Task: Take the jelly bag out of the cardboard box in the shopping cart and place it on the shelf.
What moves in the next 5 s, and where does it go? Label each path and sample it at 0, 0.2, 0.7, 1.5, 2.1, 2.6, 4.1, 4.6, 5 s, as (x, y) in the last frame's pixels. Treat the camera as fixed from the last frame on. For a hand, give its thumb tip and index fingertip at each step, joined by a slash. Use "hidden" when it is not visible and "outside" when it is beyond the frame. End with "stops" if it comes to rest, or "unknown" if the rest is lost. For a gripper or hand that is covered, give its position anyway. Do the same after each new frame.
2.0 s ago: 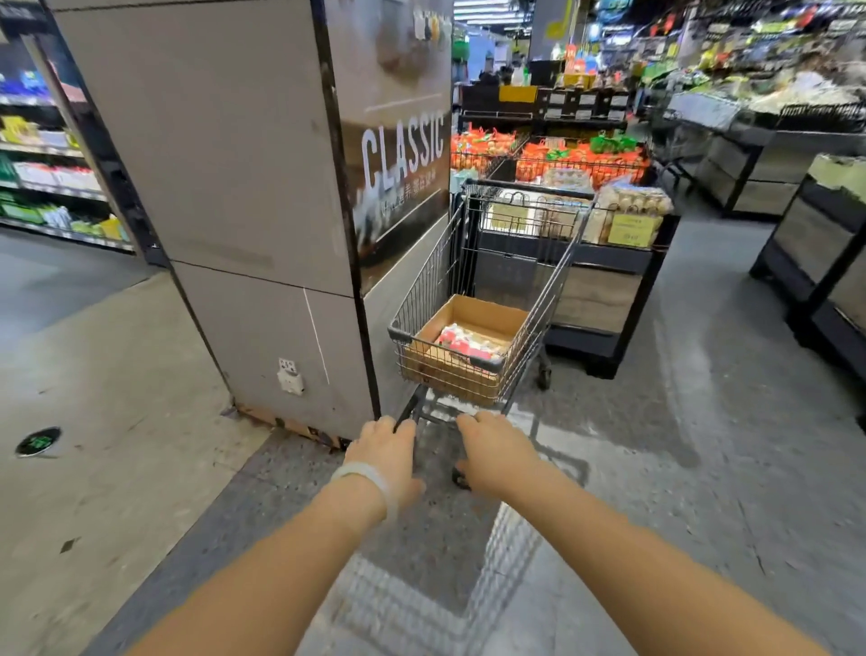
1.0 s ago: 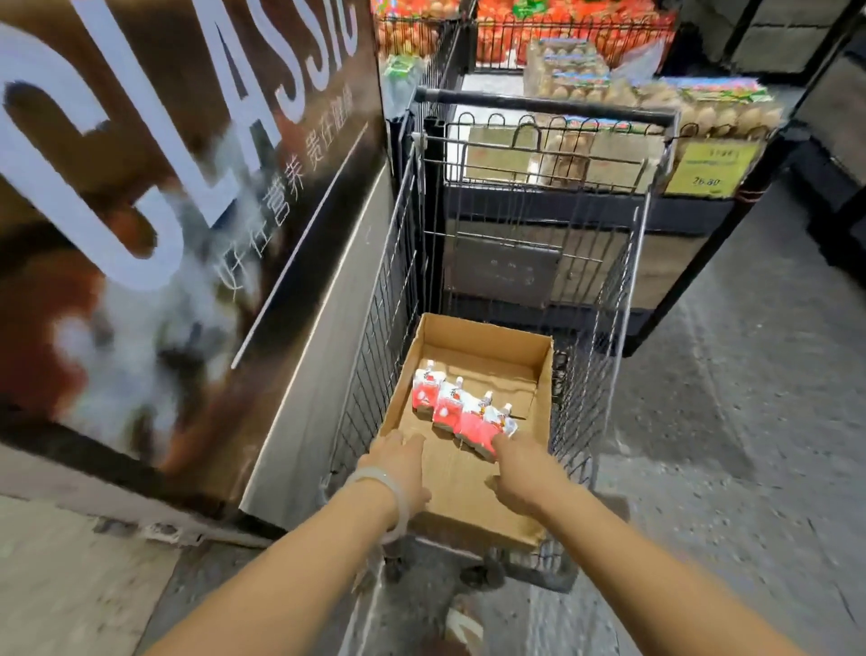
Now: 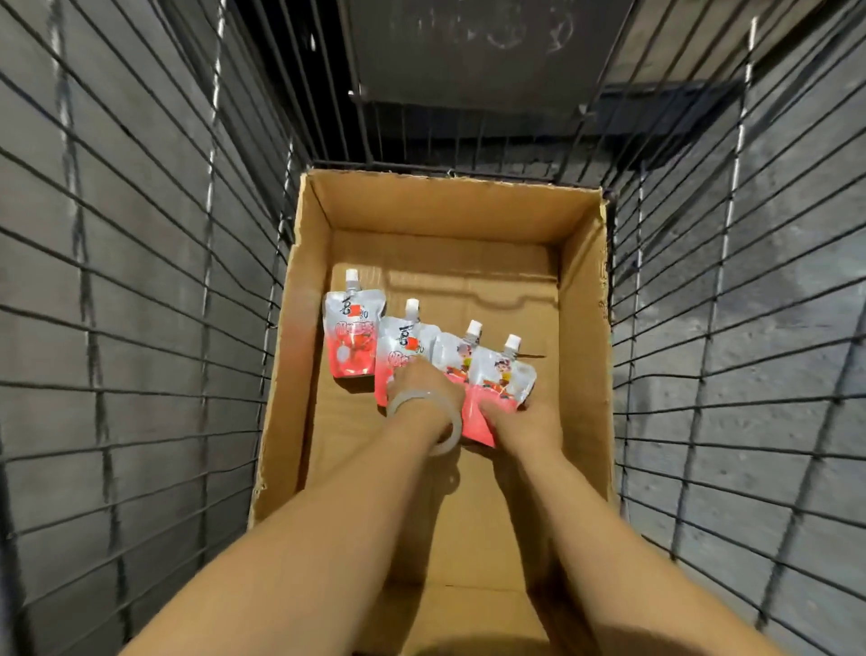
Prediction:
red and white jelly pouch: (455, 368) (473, 376) (398, 376) hidden hidden hidden hidden hidden hidden
red and white jelly pouch: (497, 392) (508, 401) (501, 373) hidden hidden hidden hidden hidden hidden
left hand: (456, 387)/(433, 378) (453, 389)/(442, 380) (435, 406)/(391, 338) unknown
right hand: (472, 399)/(489, 389) (486, 408)/(493, 391) (483, 404)/(481, 363) unknown

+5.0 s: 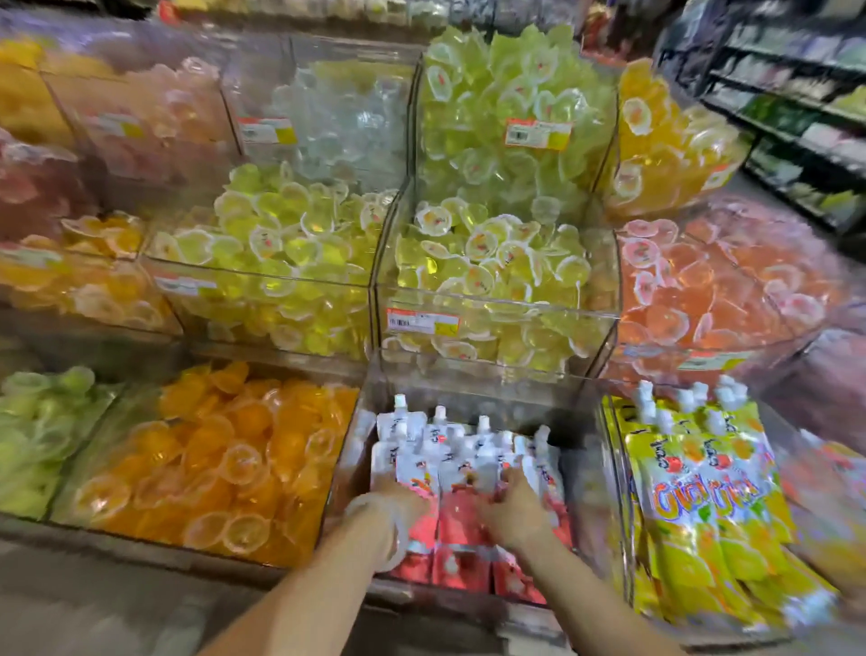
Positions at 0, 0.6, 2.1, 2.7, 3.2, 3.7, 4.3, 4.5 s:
red and white jelly pouch: (414, 498) (430, 508) (433, 515) (433, 510) hidden hidden hidden hidden
red and white jelly pouch: (517, 495) (470, 498) (480, 514) (478, 518) hidden hidden hidden hidden
left hand: (421, 504)/(412, 488) (433, 502)/(428, 507) (401, 526)/(396, 476) (451, 559)/(439, 468) (707, 547)/(710, 470) outside outside outside
right hand: (464, 502)/(480, 486) (447, 526)/(474, 492) (472, 522)/(470, 491) (476, 528)/(483, 497) (729, 520)/(728, 474) outside outside outside

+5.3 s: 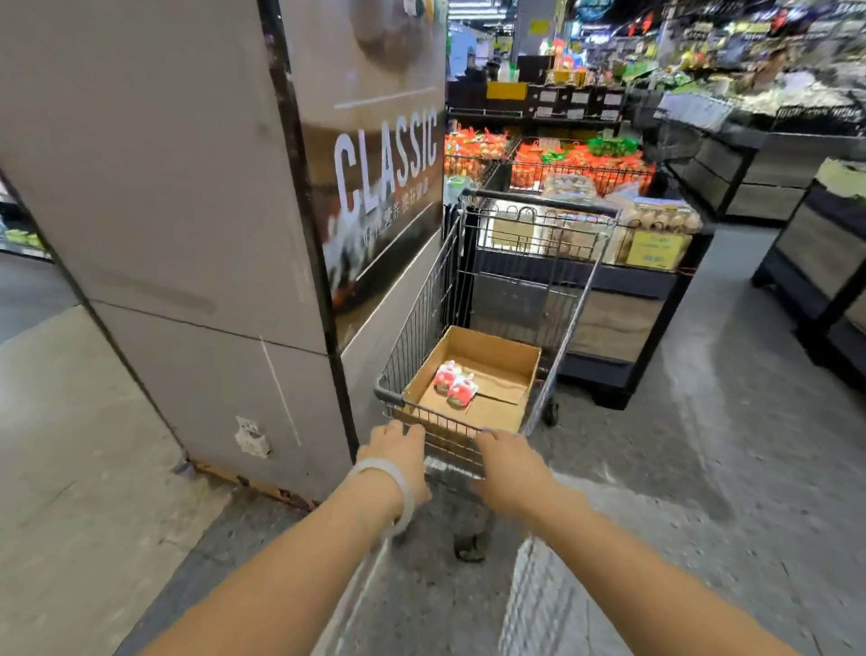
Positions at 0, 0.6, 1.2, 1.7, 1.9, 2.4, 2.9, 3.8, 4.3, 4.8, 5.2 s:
red and white jelly pouch: (447, 376) (447, 376) (447, 376) (450, 378) (452, 384) (463, 336) (444, 318) hidden hidden hidden hidden
red and white jelly pouch: (463, 390) (463, 390) (463, 390) (469, 389) (476, 395) (487, 343) (475, 313) hidden hidden hidden hidden
left hand: (430, 485)/(418, 433) (439, 351)/(439, 333) (449, 378)/(448, 369) (457, 381)/(440, 380) (451, 401)/(448, 393) (467, 347)/(465, 336) (456, 333)/(454, 322) unknown
right hand: (475, 480)/(476, 451) (468, 352)/(477, 339) (481, 374)/(485, 373) (457, 389)/(467, 400) (467, 397)/(472, 400) (480, 347)/(486, 346) (472, 322)/(472, 312) unknown

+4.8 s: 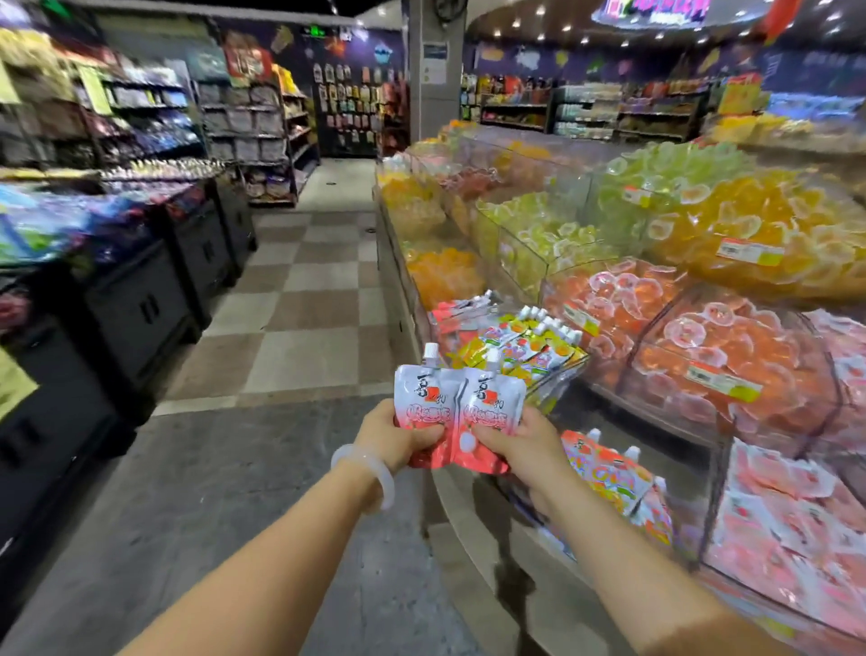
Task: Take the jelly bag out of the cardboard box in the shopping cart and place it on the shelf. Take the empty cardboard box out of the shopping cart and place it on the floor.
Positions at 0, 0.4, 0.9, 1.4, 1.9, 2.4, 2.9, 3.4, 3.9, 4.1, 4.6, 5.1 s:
red and white jelly pouch: (426, 411) (337, 314) (389, 259) (449, 279) (441, 299) (436, 299) (435, 299) (428, 293) hidden hidden hidden hidden
red and white jelly pouch: (487, 418) (379, 322) (422, 274) (465, 295) (450, 329) (454, 337) (450, 327) (432, 302) hidden hidden hidden hidden
left hand: (441, 436)/(431, 413) (347, 334)/(346, 324) (401, 280)/(400, 270) (454, 292)/(458, 294) (446, 313)/(464, 306) (434, 315)/(456, 312) (432, 315)/(456, 315) (460, 299)/(488, 295) (423, 414)/(476, 416) (404, 502)/(461, 527) outside unknown
right hand: (472, 435)/(476, 415) (370, 334)/(373, 323) (411, 280)/(423, 280) (464, 298)/(478, 299) (444, 327)/(466, 338) (450, 337)/(463, 343) (442, 323)/(459, 327) (461, 290)/(471, 293) (426, 435)/(458, 449) (387, 541)/(409, 586) unknown

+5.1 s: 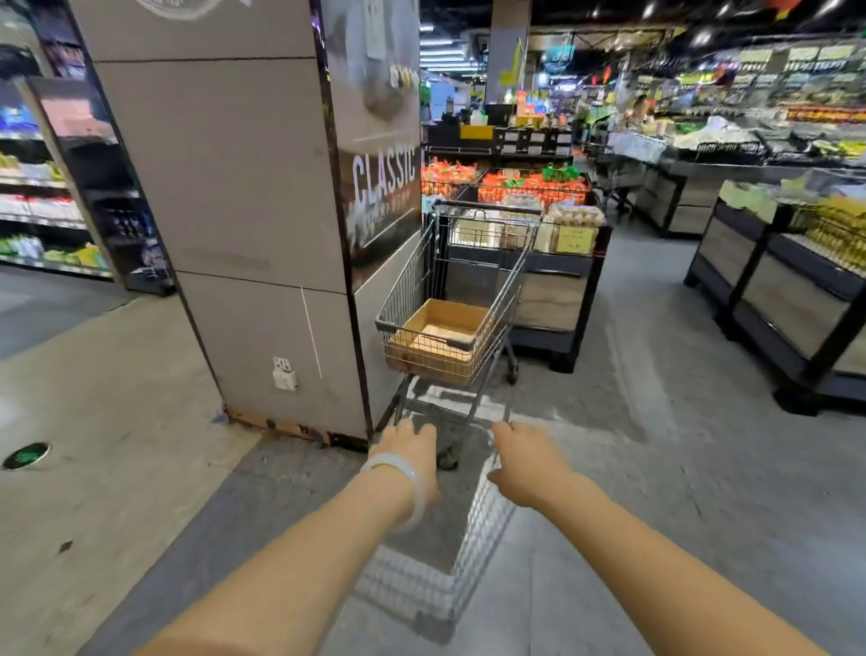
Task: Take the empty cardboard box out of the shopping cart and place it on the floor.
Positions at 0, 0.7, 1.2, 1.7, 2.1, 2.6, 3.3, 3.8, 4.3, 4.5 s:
open brown cardboard box: (441, 341) (441, 341) (441, 341) (441, 341) (442, 340) (446, 332) (459, 256) (518, 254) (648, 342) (721, 397)
left hand: (437, 487)/(427, 432) (415, 305)/(412, 289) (419, 283)/(420, 275) (417, 312)/(415, 308) (424, 325)/(415, 314) (414, 314)/(417, 304) (425, 240)/(434, 225) (486, 231)/(500, 211) (613, 289)/(651, 267) (688, 322)/(740, 302)
right hand: (497, 467)/(497, 436) (446, 302)/(446, 294) (445, 284)/(450, 281) (460, 315)/(471, 312) (468, 325)/(489, 331) (482, 327)/(489, 320) (501, 251)/(506, 240) (573, 263)/(583, 246) (716, 376)/(753, 360) (796, 443)/outside

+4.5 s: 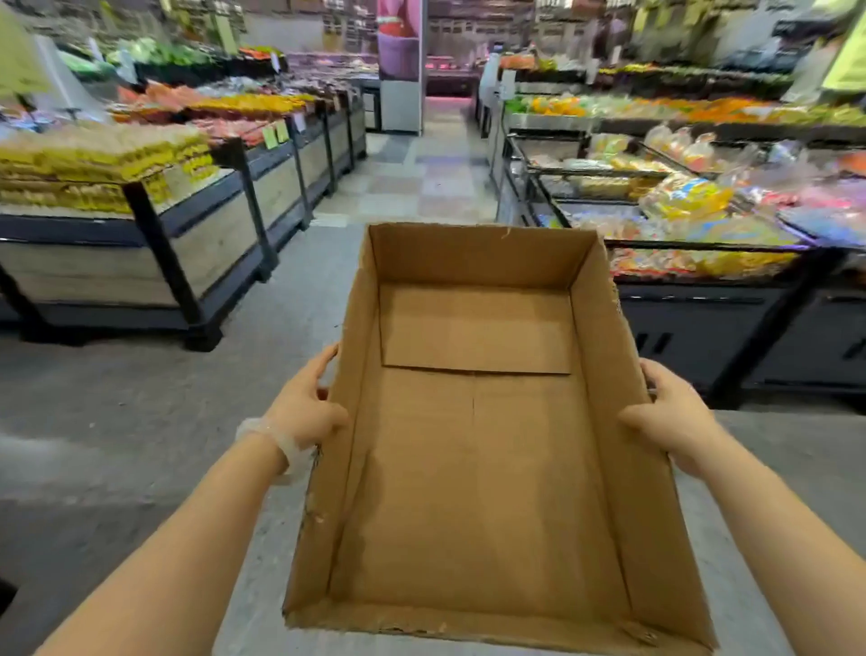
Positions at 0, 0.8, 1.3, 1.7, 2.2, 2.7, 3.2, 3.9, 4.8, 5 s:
open brown cardboard box: (480, 433) outside outside outside outside outside outside outside outside outside
left hand: (348, 413)/(344, 338) (802, 313)/(844, 272) outside outside outside outside outside outside outside outside
right hand: (617, 407)/(612, 361) outside outside outside outside outside outside outside outside outside

